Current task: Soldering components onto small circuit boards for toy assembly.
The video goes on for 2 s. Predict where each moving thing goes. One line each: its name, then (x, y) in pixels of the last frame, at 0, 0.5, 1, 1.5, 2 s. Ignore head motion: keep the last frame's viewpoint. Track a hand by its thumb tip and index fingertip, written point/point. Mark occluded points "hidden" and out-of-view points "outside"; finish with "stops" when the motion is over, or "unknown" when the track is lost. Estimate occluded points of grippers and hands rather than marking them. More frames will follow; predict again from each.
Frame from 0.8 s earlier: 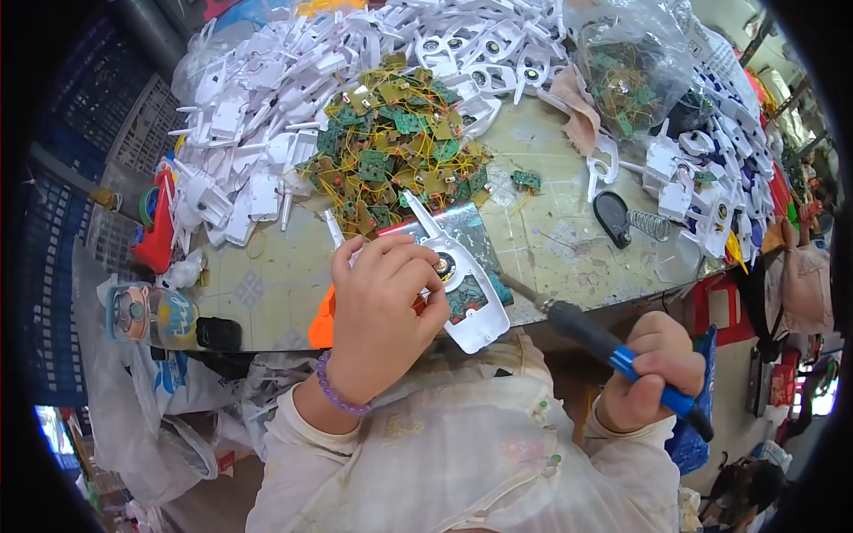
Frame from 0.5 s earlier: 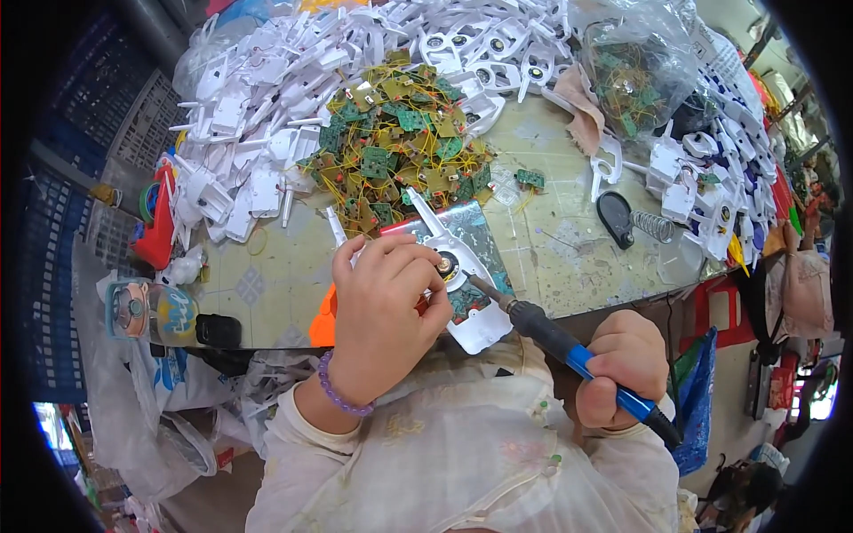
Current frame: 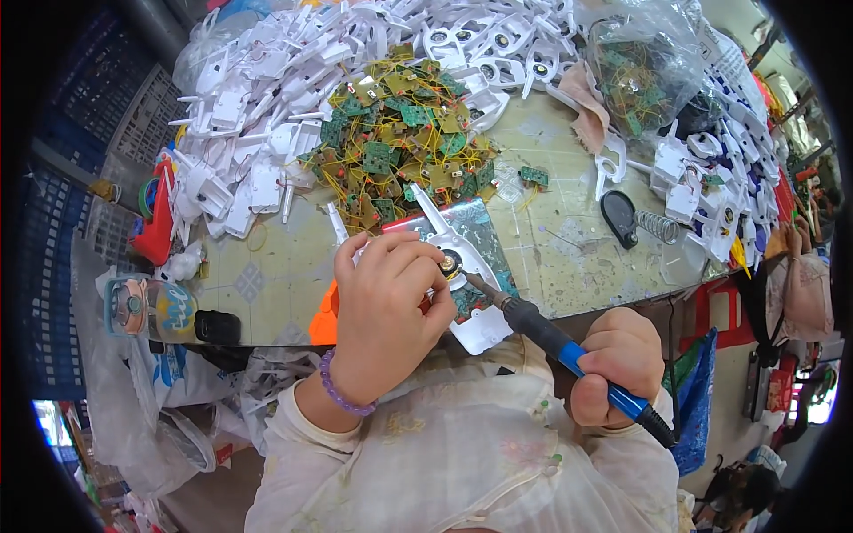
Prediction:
blue and black soldering iron: (554, 342) (548, 336) (551, 343) (643, 309) (679, 237)
left hand: (435, 287)/(431, 290) (435, 287)/(431, 289) (436, 286)/(432, 287) (442, 286)/(438, 285) (401, 273)/(397, 252)
right hand: (564, 372)/(578, 364) (557, 358)/(573, 349) (561, 379)/(576, 367) (697, 367)/(692, 341) (705, 238)/(703, 242)

